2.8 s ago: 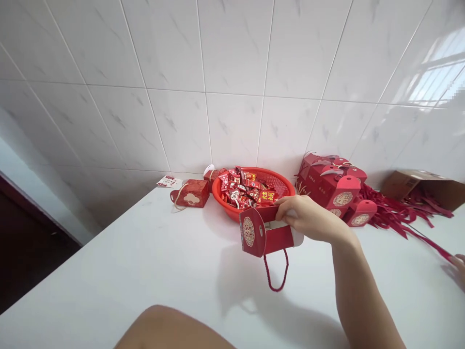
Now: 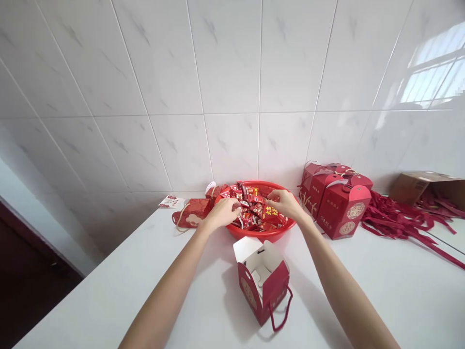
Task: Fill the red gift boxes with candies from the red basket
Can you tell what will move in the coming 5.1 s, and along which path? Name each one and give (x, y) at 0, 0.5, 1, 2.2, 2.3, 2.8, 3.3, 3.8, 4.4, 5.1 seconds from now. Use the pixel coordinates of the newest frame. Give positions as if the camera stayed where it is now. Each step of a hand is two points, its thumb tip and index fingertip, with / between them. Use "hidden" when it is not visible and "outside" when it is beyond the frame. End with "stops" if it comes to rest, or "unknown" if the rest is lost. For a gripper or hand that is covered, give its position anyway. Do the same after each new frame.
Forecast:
left hand: (240, 210)/(241, 209) (245, 214)/(246, 203) (247, 205)/(253, 201) (251, 218)/(247, 217) (247, 217)/(244, 216) (252, 203)/(249, 204) (253, 205)/(250, 199) (258, 198)/(258, 190) (258, 196)/(251, 198) (253, 203)/(252, 201)
right hand: (268, 202)/(267, 204) (265, 203)/(265, 196) (264, 204)/(264, 197) (269, 197)/(274, 198) (271, 199)/(278, 199) (271, 196)/(271, 197) (261, 198)/(271, 203) (262, 207)/(260, 198) (262, 199)/(261, 197) (266, 192)/(267, 193)

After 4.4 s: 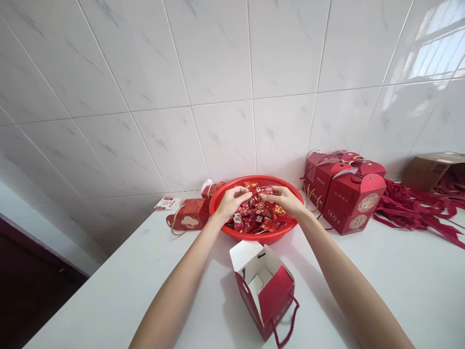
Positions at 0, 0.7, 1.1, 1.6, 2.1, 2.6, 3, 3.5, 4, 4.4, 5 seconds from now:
left hand: (255, 193)/(248, 196) (251, 200)/(250, 198) (243, 219)/(252, 214) (245, 219)/(247, 225) (242, 225)/(247, 226) (244, 214)/(251, 209) (238, 209)/(238, 200) (238, 224)/(249, 220) (240, 227)/(246, 221) (239, 229)/(246, 225) (250, 196)/(248, 191)
right hand: (260, 196)/(259, 194) (264, 188)/(265, 188) (265, 188)/(266, 188) (265, 189)/(266, 190) (265, 188)/(265, 189) (265, 189)/(265, 190) (265, 189)/(265, 190) (264, 189)/(266, 191) (264, 190)/(265, 191) (263, 191)/(264, 192) (266, 188)/(266, 188)

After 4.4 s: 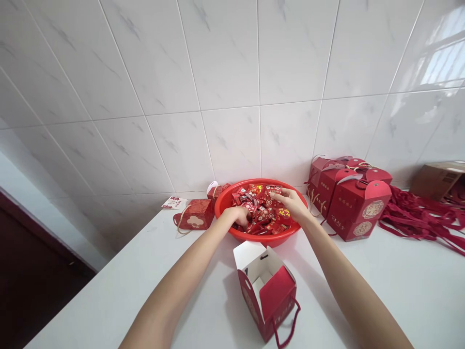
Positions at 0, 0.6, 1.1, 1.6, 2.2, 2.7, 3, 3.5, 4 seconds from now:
handful of red wrapped candies: (274, 191) (277, 190) (277, 189) (279, 189) (279, 189) (279, 189) (276, 190) (283, 189) (283, 188)
left hand: (243, 230)/(250, 226) (255, 198)/(252, 193) (249, 193)/(241, 195) (256, 230)/(262, 218) (259, 225)/(268, 218) (262, 201)/(260, 196) (261, 198)/(259, 193) (263, 227)/(268, 218) (264, 227)/(264, 228)
right hand: (268, 193)/(268, 195) (270, 190)/(270, 191) (271, 191)/(272, 192) (272, 190)/(273, 191) (273, 189)/(274, 190) (272, 189)/(273, 190) (269, 192)/(270, 190) (274, 188)/(277, 187) (276, 187)/(277, 186)

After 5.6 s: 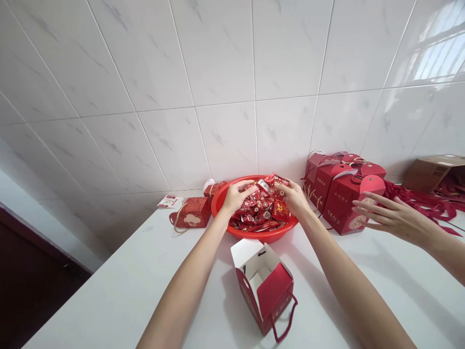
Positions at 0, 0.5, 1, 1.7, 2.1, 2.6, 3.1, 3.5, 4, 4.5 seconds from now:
red gift box with cord handle: (264, 287) (264, 287) (264, 287) (265, 301) (266, 304) (264, 298) (251, 284) (253, 283) (254, 276) (253, 288)
handful of red wrapped candies: (271, 186) (265, 182) (254, 232) (258, 258) (257, 279) (253, 294) (239, 279) hidden hidden hidden
left hand: (259, 188)/(257, 183) (254, 201)/(250, 180) (249, 269)/(242, 270) (233, 297)/(242, 270) (231, 304)/(239, 277) (230, 297)/(243, 265) (224, 288)/(234, 260) (228, 300)/(236, 284) (241, 272)/(248, 258) (253, 297)/(242, 273)
right hand: (274, 184)/(275, 180) (270, 183)/(268, 171) (259, 235)/(246, 221) (264, 259)/(246, 258) (266, 279)/(244, 282) (270, 283)/(249, 262) (267, 281)/(270, 257) (270, 259)/(270, 259) (266, 276)/(269, 277) (278, 275)/(279, 281)

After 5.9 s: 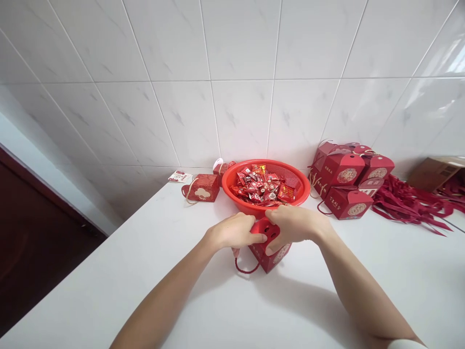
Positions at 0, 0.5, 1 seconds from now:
red gift box with cord handle: (269, 245) (291, 245) (362, 177)
left hand: (266, 240)/(252, 240) (274, 237)/(263, 229) (267, 231)/(260, 226)
right hand: (268, 254)/(274, 232) (289, 239)/(293, 222) (356, 167)/(368, 173)

